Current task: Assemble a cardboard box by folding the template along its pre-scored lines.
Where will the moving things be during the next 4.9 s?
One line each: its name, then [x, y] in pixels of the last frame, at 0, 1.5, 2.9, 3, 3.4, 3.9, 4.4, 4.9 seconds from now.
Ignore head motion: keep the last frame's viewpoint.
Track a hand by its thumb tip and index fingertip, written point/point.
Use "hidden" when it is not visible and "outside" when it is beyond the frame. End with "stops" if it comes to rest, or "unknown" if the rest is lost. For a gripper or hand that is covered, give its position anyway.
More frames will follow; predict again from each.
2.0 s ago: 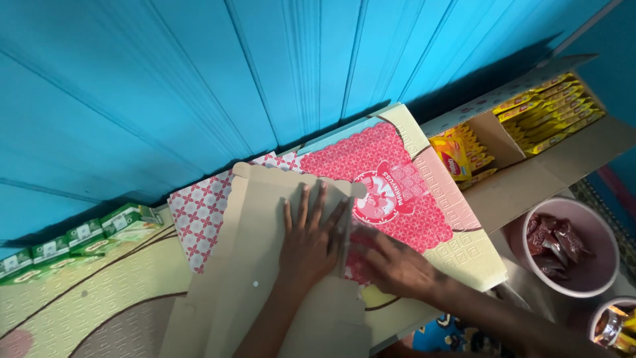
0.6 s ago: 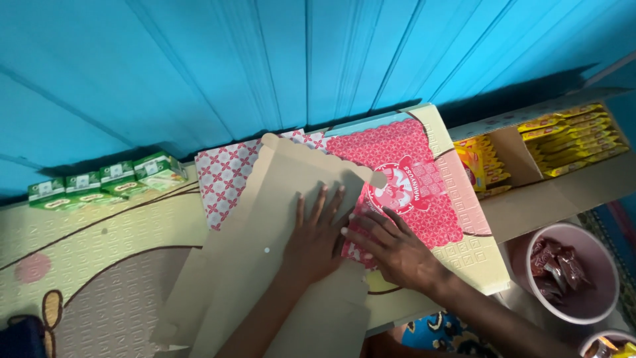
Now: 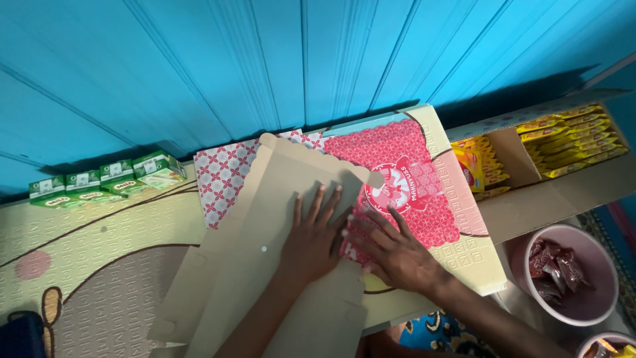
cardboard box template: [270, 272] [273, 271] [273, 271] [274, 272] [274, 273] [270, 272] [247, 253] [246, 257]
left hand: [345, 234]/[353, 209] [346, 247]/[351, 224] [346, 245]/[350, 224] [345, 244]/[354, 221] [346, 243]/[356, 222] [355, 264]/[354, 235] [323, 285]/[326, 275] [313, 265]/[315, 259]
right hand: [358, 278]/[345, 237] [359, 275]/[343, 246] [353, 264]/[346, 244] [360, 257]/[362, 247] [365, 251]/[359, 240] [376, 208]/[366, 201] [364, 255]/[363, 245] [356, 240]/[350, 235]

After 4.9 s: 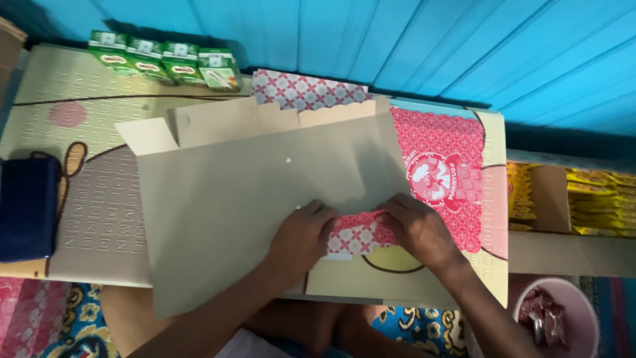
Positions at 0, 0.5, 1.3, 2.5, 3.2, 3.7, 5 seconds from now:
left hand: [333, 223]/[336, 219] [335, 226]/[334, 226] [333, 220]/[338, 217] [336, 218]/[339, 217] [317, 234]/[337, 221] [327, 227]/[334, 217] [318, 243]/[304, 204]
right hand: [382, 216]/[378, 210] [379, 221]/[377, 209] [340, 224]/[370, 210] [373, 223]/[408, 200] [389, 215]/[387, 209] [386, 215]/[383, 205] [331, 222]/[343, 220]

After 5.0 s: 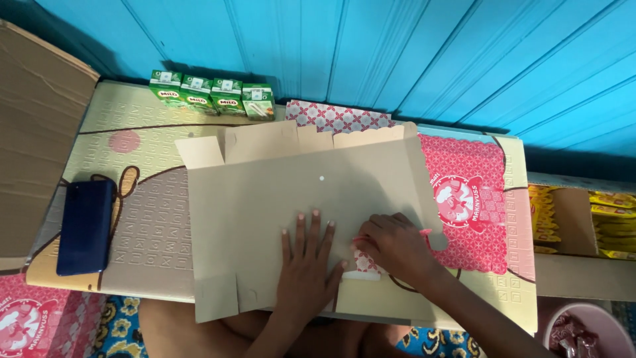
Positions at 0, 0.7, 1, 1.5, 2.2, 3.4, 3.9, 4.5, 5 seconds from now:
left hand: [345, 261]/[332, 224] [344, 260]/[333, 222] [344, 261]/[333, 221] [344, 261]/[333, 221] [343, 261]/[333, 222] [344, 260]/[332, 220] [344, 261]/[333, 220] [337, 261]/[323, 223] [330, 294]/[323, 249]
right hand: [356, 241]/[368, 240] [359, 245]/[377, 237] [361, 248]/[382, 235] [374, 245]/[394, 233] [385, 242]/[406, 229] [400, 239]/[423, 226] [413, 234]/[433, 230] [435, 247]/[441, 223] [363, 266]/[363, 245]

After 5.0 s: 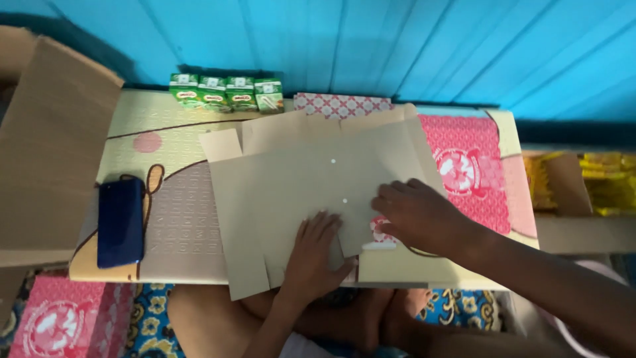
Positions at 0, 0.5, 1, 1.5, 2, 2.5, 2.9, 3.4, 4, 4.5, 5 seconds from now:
left hand: [353, 260]/[341, 221] [350, 255]/[342, 221] [352, 250]/[341, 219] stops
right hand: [380, 232]/[378, 213] [375, 249]/[358, 226] [371, 234]/[364, 232] [367, 234]/[362, 233] [353, 233]/[356, 234] [350, 235]/[349, 234] [351, 232]/[345, 228] [369, 237]/[356, 224] [371, 233]/[367, 230] [364, 232]/[361, 231] [357, 233]/[357, 232]

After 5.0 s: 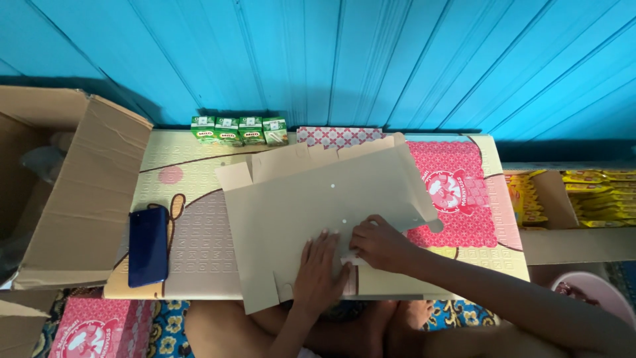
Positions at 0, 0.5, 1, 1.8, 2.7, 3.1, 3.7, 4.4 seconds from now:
left hand: [348, 263]/[338, 235] [349, 265]/[338, 238] [344, 266]/[339, 244] [358, 238]/[347, 192] [356, 237]/[344, 193] [357, 238]/[344, 194] [356, 238]/[343, 193] [361, 236]/[343, 193]
right hand: [355, 250]/[354, 249] [342, 249]/[346, 250] [391, 249]/[388, 233] [318, 311]/[343, 272] [316, 301]/[339, 266] [315, 297]/[337, 261] [316, 299]/[338, 265] [320, 281]/[337, 249]

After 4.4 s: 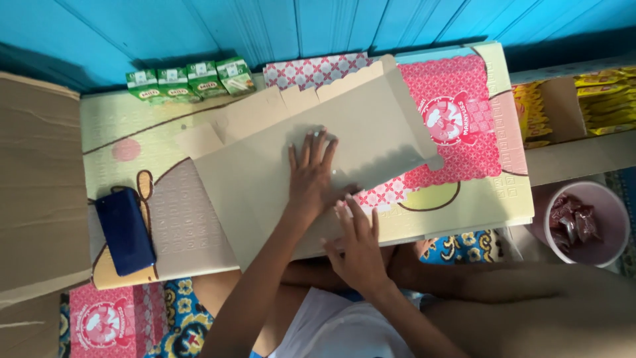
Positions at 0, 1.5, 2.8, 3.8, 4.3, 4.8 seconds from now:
left hand: [362, 186]/[336, 139] [350, 191]/[334, 143] [335, 195]/[331, 155] [321, 184]/[314, 184] [328, 190]/[322, 188] [331, 190]/[322, 189]
right hand: [323, 239]/[337, 205] [337, 238]/[345, 207] [318, 231]/[334, 194] [345, 211]/[333, 184] [320, 242]/[328, 205] [328, 234]/[334, 203]

